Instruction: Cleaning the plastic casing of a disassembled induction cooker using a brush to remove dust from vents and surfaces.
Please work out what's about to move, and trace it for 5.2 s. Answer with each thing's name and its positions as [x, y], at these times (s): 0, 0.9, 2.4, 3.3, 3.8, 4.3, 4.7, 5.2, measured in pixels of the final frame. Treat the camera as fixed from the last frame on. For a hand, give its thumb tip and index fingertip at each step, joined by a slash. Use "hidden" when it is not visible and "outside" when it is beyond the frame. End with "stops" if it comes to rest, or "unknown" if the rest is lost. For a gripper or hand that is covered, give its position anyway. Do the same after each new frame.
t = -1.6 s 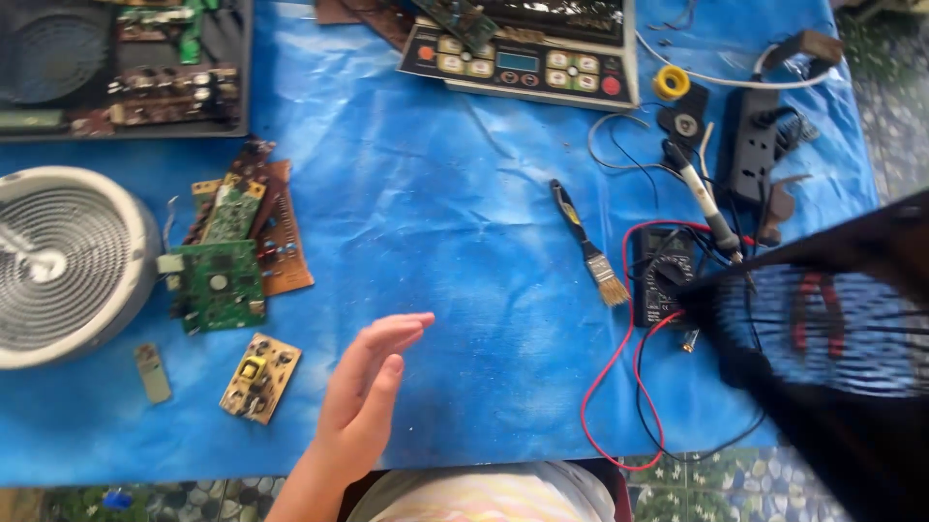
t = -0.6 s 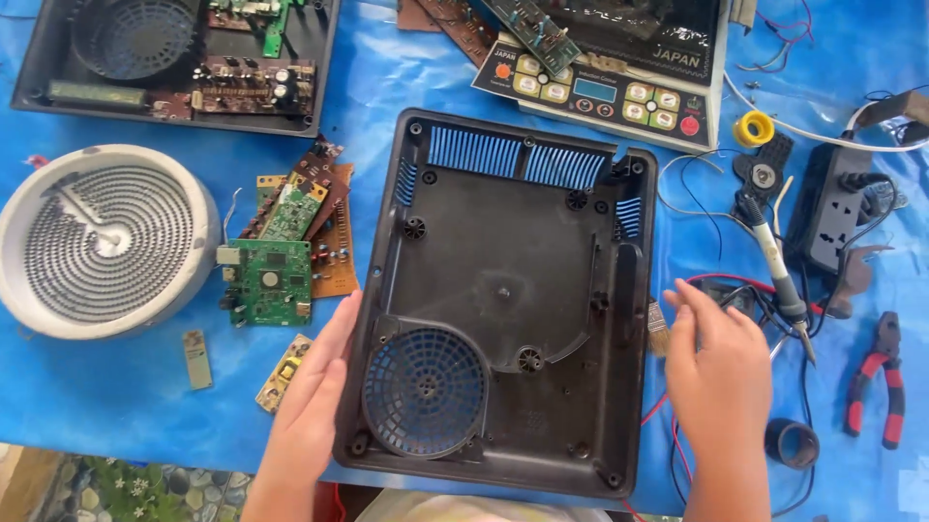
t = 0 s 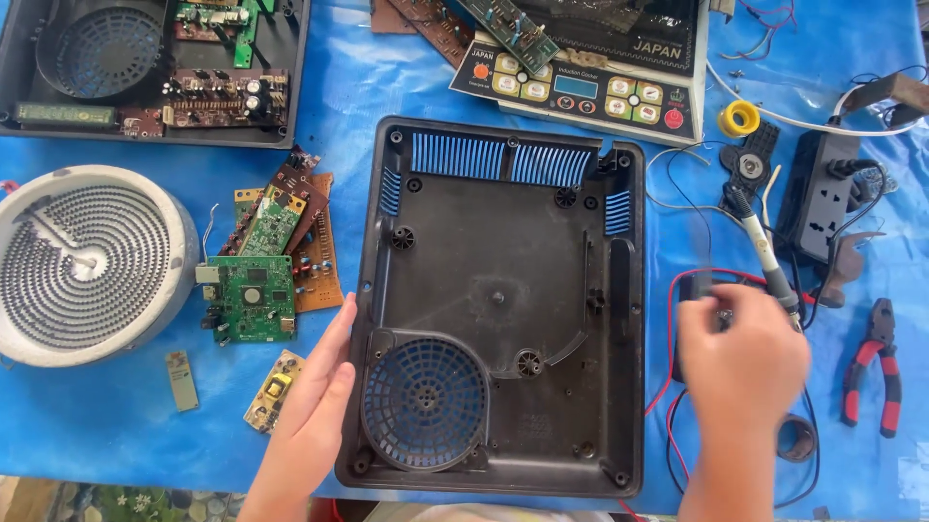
black plastic cooker casing (empty, vented): [496, 307] [499, 304] [494, 300] [497, 285] [497, 276] [499, 278] [497, 291] [493, 289]
paintbrush with black handle: [703, 290] [662, 212] [405, 167] [401, 251] [397, 240] [390, 241] [382, 273] [378, 355]
left hand: [353, 359]/[352, 298] [434, 281]/[470, 231] [369, 215]/[382, 187] [352, 214]/[369, 185] [356, 213]/[372, 185] [353, 212]/[370, 187] [352, 213]/[369, 188] [351, 204]/[362, 177]
right hand: [705, 302]/[713, 294] [648, 258]/[640, 254] [473, 262]/[446, 241] [463, 316]/[448, 309] [462, 316]/[443, 307] [464, 322]/[445, 321] [465, 339]/[444, 333] [433, 462]/[432, 446]

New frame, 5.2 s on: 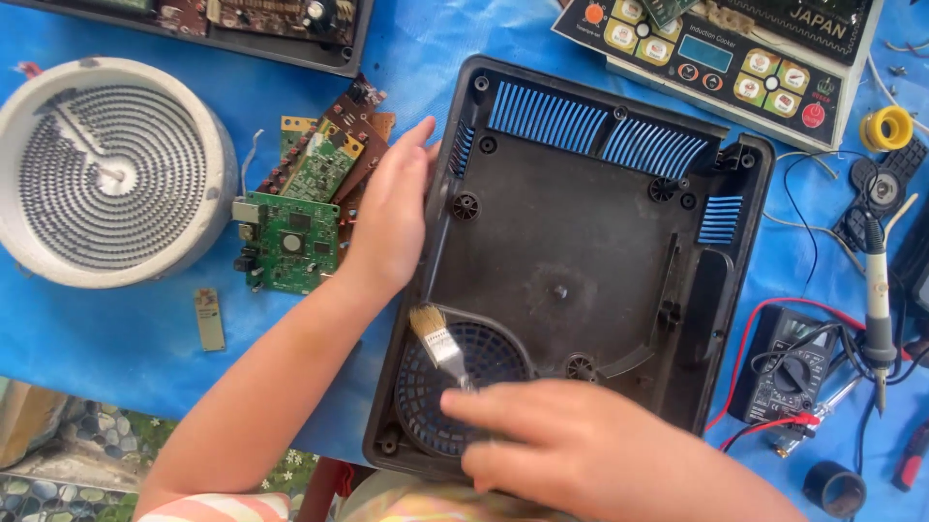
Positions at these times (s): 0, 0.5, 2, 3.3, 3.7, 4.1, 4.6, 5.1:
black plastic cooker casing (empty, vented): [563, 283] [562, 291] [554, 308] [555, 301] [556, 301] [556, 304] [557, 306] [562, 299]
paintbrush with black handle: [456, 370] [449, 435] [687, 501] [725, 489] outside outside outside [870, 304]
left hand: [420, 157]/[432, 124] [441, 174]/[443, 126] [444, 173]/[452, 127] [442, 177]/[456, 131] [444, 175]/[457, 129] [444, 179]/[457, 131] [444, 180]/[462, 131] [448, 169]/[455, 124]
right hand: [487, 483]/[484, 460] outside [674, 478]/[657, 509] [705, 496]/[689, 492] outside/[678, 513] outside outside [849, 357]/[814, 330]

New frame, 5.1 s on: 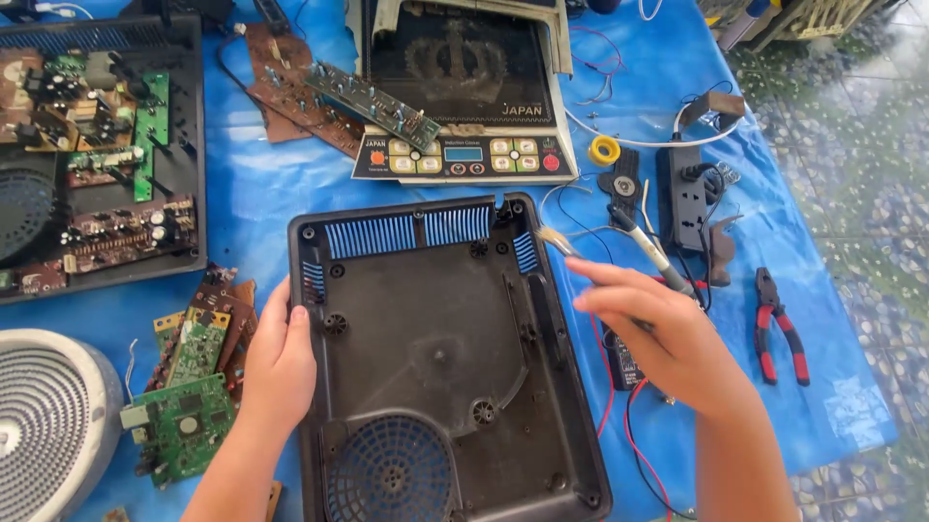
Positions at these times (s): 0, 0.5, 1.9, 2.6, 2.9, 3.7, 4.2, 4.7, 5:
black plastic cooker casing (empty, vented): [438, 365] [437, 344] [435, 337] [436, 337] [436, 327] [434, 330] [438, 351] stops
paintbrush with black handle: [595, 276] [579, 232] [572, 223] [579, 239] [584, 251] [588, 245] [583, 252] [508, 221] [467, 240]
right hand: [608, 314]/[576, 307] [575, 214]/[568, 240] [575, 229]/[558, 248] [584, 222]/[566, 243] [589, 216]/[573, 245] [595, 215]/[582, 245] [593, 218]/[577, 245] [527, 243]/[503, 245] [484, 264]/[459, 267]

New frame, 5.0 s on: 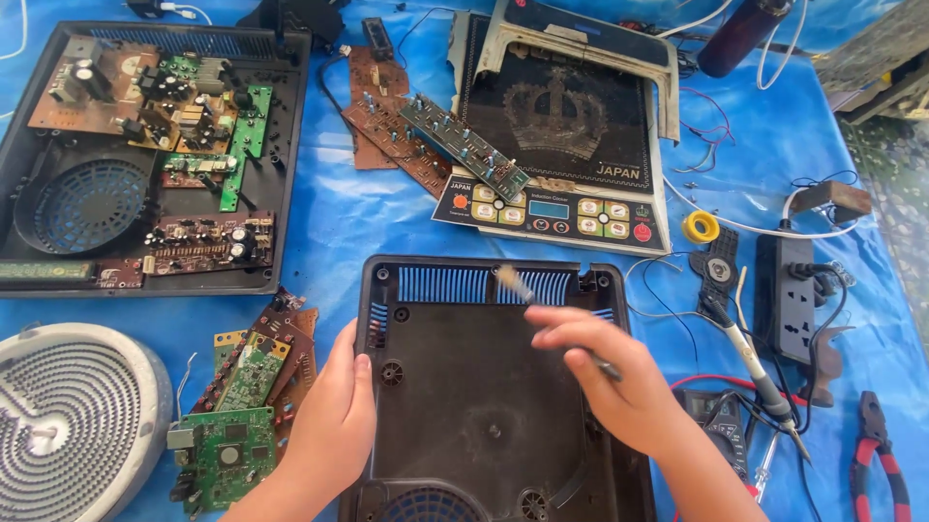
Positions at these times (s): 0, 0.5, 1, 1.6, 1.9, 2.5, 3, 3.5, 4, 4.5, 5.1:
black plastic cooker casing (empty, vented): [493, 428] [490, 426] [503, 404] [493, 420] stops
paintbrush with black handle: [555, 319] [478, 292] [404, 331] [463, 293] [438, 292] [506, 262] [601, 273] [629, 280] [552, 308] [532, 353] [529, 340]
right hand: [571, 353]/[539, 346] [477, 346]/[458, 335] [394, 391]/[392, 378] [475, 303]/[465, 308] [463, 305]/[452, 303] [522, 246]/[527, 255] [608, 252]/[601, 262] [630, 291]/[622, 289] [549, 342]/[536, 328] [520, 380]/[538, 383] [491, 400]/[509, 383]

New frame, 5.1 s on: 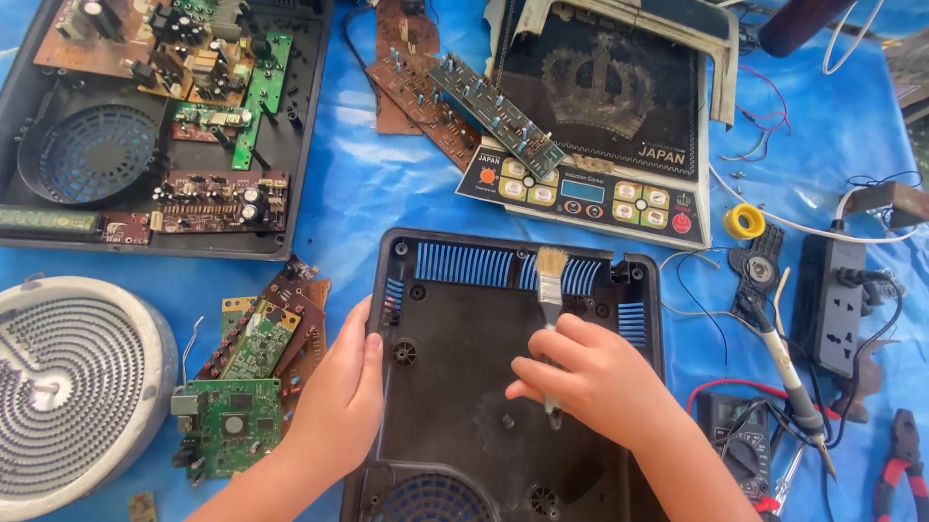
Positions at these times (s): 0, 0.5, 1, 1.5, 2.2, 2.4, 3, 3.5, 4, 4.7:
paintbrush with black handle: [552, 331] [540, 331] [543, 336] [568, 328] [583, 328] [586, 326] [638, 307] [660, 305] [593, 331] [577, 334]
right hand: [505, 390]/[526, 374] [500, 390]/[516, 372] [508, 396]/[511, 375] [549, 357]/[544, 358] [576, 361]/[567, 375] [576, 344]/[563, 364] [647, 288]/[618, 340] [668, 283]/[635, 330] [567, 319]/[581, 354] [546, 329]/[561, 357]

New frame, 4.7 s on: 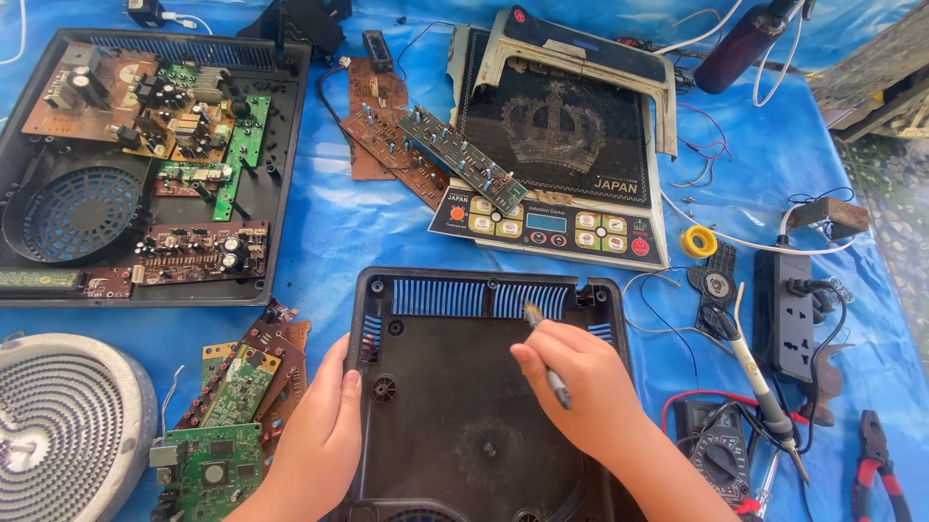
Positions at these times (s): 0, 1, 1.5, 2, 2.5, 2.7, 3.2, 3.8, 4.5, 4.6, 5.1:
black plastic cooker casing (empty, vented): [489, 442] [485, 434] [487, 433] [489, 437] [489, 443] [489, 442] [489, 448] [488, 451] [486, 465] [486, 474] [481, 475]
paintbrush with black handle: [546, 355] [560, 355] [563, 361] [589, 345] [613, 331] [597, 346] [583, 359] [599, 394] outside outside outside
right hand: [515, 352]/[533, 379] [537, 348]/[547, 383] [554, 346]/[551, 391] [580, 343]/[568, 358] [600, 341]/[598, 340] [584, 351]/[587, 348] [563, 368]/[570, 366] [583, 400]/[576, 408] outside outside outside

